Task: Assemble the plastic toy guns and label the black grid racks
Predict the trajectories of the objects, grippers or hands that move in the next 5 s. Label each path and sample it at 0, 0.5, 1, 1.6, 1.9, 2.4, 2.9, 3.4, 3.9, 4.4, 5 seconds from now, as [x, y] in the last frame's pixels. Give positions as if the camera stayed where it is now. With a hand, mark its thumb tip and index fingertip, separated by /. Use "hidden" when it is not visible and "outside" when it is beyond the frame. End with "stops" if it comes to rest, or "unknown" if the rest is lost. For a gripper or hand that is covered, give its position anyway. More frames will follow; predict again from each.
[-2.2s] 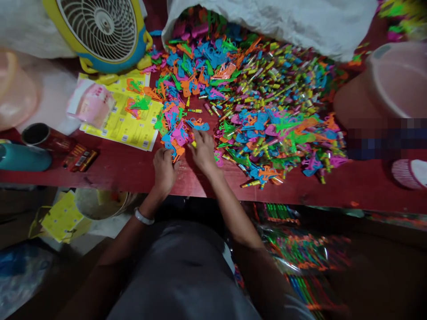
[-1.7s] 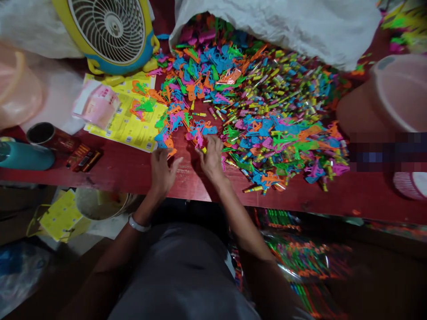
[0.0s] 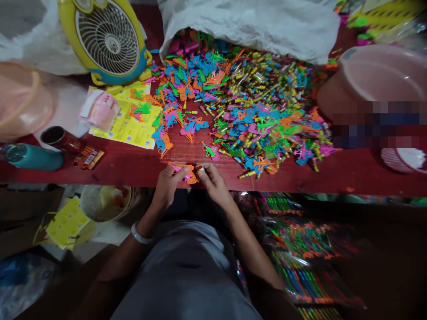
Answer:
orange toy gun with pink slide: [185, 173] [185, 177] [249, 124] [271, 116] stops
small bunch of metallic toy barrels: hidden hidden hidden [202, 108] [202, 113] [198, 110] [195, 114] [189, 106] [198, 115] [204, 135] [210, 164]
blue toy gun with orange slide: hidden hidden hidden hidden hidden hidden hidden hidden hidden [170, 137] [187, 159]
left hand: [191, 167]/[191, 168] [193, 173]/[189, 175] [192, 149]/[189, 139] [187, 151]/[188, 139] [187, 151]/[188, 139] [187, 151]/[188, 140] [187, 151]/[188, 139] [187, 151]/[188, 140] [182, 151]/[185, 141] [176, 148]/[172, 139] [191, 156]/[188, 157]
right hand: [197, 171]/[195, 170] [195, 176]/[192, 184] [248, 135]/[249, 126] [208, 111]/[209, 109] [204, 116]/[208, 113] [198, 107]/[200, 105] [192, 111]/[196, 118] [188, 108]/[187, 105] [193, 115]/[193, 113] [197, 136]/[199, 139] [199, 164]/[202, 157]

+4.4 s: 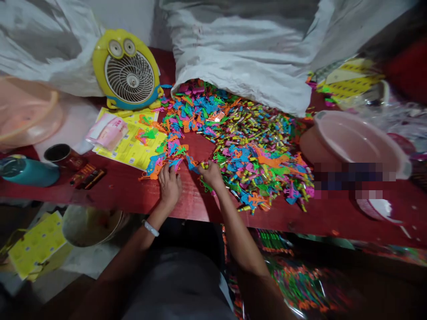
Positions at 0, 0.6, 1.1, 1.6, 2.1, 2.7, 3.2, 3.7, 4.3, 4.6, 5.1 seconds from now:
small bunch of metallic toy barrels: [204, 166] [209, 197] [208, 199] [203, 207] [205, 194] [200, 197] [209, 199] [204, 202] [198, 206] [225, 182] [197, 207]
blue toy gun with orange slide: [173, 164] [189, 193] [191, 200] [192, 203] [214, 177] [214, 177] [214, 177] [214, 177] [214, 177] hidden hidden
pink toy gun with blue slide: hidden [174, 167] [174, 167] [174, 167] [175, 165] [196, 188] [195, 187] [192, 195] [189, 197] [207, 179] [207, 179]
left hand: [177, 175]/[174, 166] [192, 188]/[188, 187] [195, 194]/[192, 197] [196, 195]/[191, 198] [175, 170]/[174, 168] [192, 187]/[194, 190] [196, 191]/[193, 182] [195, 190]/[192, 192] [194, 191]/[188, 195] [192, 190]/[191, 189] [196, 219]/[191, 226]
right hand: [197, 166]/[199, 168] [199, 196]/[201, 188] [197, 199]/[199, 194] [197, 204]/[197, 202] [198, 191]/[198, 188] [189, 193]/[189, 191] [196, 197]/[197, 193] unknown

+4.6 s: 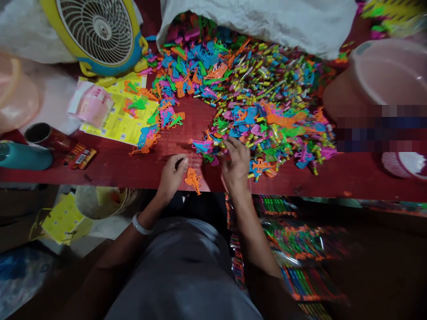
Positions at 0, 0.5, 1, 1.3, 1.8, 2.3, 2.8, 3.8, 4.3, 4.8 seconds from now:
small bunch of metallic toy barrels: [225, 149] [197, 179] [208, 175] [199, 177] [199, 176] [193, 186] [221, 150] [201, 166] [195, 168] [193, 176]
orange toy gun: [193, 180] [188, 180] [187, 175] [180, 174] [182, 178] [181, 184] [220, 134] [221, 148] stops
orange and blue toy gun: hidden [148, 143] [148, 143] [148, 143] [148, 143] [148, 143] [145, 148] [178, 168] [182, 173] [183, 180]
left hand: [188, 161]/[188, 160] [195, 190]/[191, 197] [187, 174]/[187, 175] [186, 171]/[182, 168] [189, 172]/[185, 172] [190, 179]/[184, 179] [153, 155]/[147, 149] [182, 165]/[179, 167] [188, 170]/[185, 171] [188, 174]/[184, 175]
right hand: [218, 156]/[214, 148] [188, 178]/[193, 175] [193, 170]/[199, 178] [189, 174]/[191, 175] [191, 174]/[185, 170] [189, 187]/[184, 184] [217, 150]/[216, 139] [189, 164]/[193, 162] [189, 168]/[184, 170] [189, 176]/[186, 179]

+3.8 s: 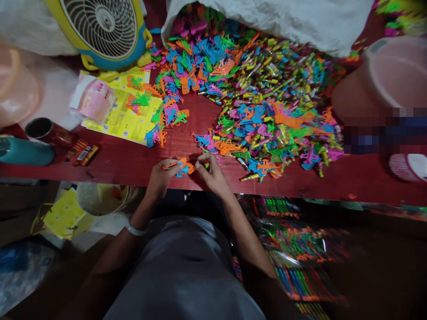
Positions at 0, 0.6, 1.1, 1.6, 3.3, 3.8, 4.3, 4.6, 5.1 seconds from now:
small bunch of metallic toy barrels: [206, 165] [200, 167] [197, 175] hidden hidden hidden hidden hidden hidden
orange and blue toy gun: [182, 167] [186, 172] [186, 179] [212, 137] [192, 131] stops
handful of metallic toy barrels: hidden hidden hidden hidden [202, 102] [207, 102] [209, 100] [204, 104] [202, 121]
left hand: [186, 164]/[183, 166] [192, 169]/[188, 170] [192, 173]/[188, 174] [166, 141]/[163, 136] [159, 143]/[158, 145] stops
right hand: [193, 163]/[196, 161] [194, 167]/[188, 169] [192, 175]/[189, 177] [220, 147]/[217, 140] [203, 114]/[202, 102] [210, 108]/[206, 107] [208, 109]/[204, 105] [205, 106]/[204, 106] [202, 125]/[202, 120]

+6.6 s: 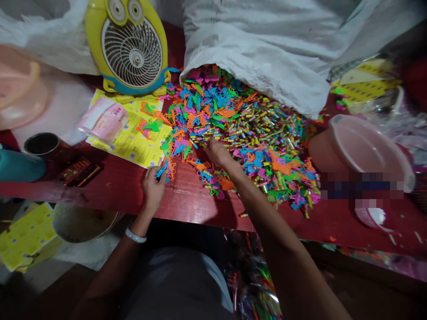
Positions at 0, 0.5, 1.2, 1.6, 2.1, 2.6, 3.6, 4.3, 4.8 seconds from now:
blue toy gun with pink slide: [162, 169] [162, 169] [162, 169] [162, 169] [161, 170] [160, 169] [189, 195] [193, 203] [195, 203]
handful of metallic toy barrels: [206, 146] [191, 145] [212, 145] [206, 147] [205, 143] [202, 140] [202, 215] [214, 205] [217, 205]
left hand: [166, 170]/[164, 172] [166, 170]/[164, 172] [166, 170]/[163, 172] [166, 170]/[164, 171] [166, 170]/[164, 172] [165, 171]/[162, 170] [193, 195]/[190, 196] [201, 202]/[193, 203] [202, 203]/[195, 202]
right hand: [205, 149]/[206, 142] [192, 149]/[187, 147] [213, 147]/[210, 142] [211, 153]/[205, 150] [205, 144]/[201, 139] [195, 141]/[197, 139] [198, 210]/[195, 207] [202, 207]/[203, 201] [205, 208]/[205, 205]

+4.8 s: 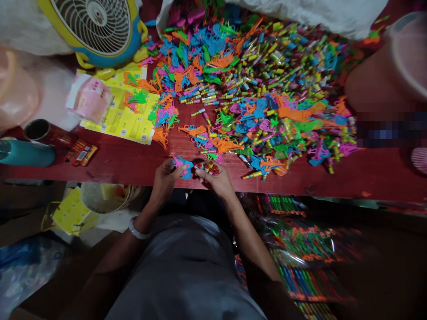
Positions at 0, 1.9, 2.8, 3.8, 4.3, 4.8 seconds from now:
handful of metallic toy barrels: [208, 167] [195, 164] [205, 164] [290, 105] [203, 109] [197, 112]
orange toy gun: [161, 137] [173, 159] [180, 153] [312, 83] hidden hidden
pink and blue toy gun: hidden [166, 117] [166, 117] [166, 117] [167, 118] [160, 124]
left hand: [190, 165]/[185, 167] [183, 158]/[180, 158] [185, 156]/[182, 154] [232, 148]/[234, 126] [167, 126]/[162, 115] [164, 134]/[157, 131]
right hand: [193, 171]/[199, 170] [183, 167]/[189, 167] [191, 164]/[197, 167] [284, 102]/[287, 96] [210, 111]/[205, 110] [192, 113]/[194, 112]

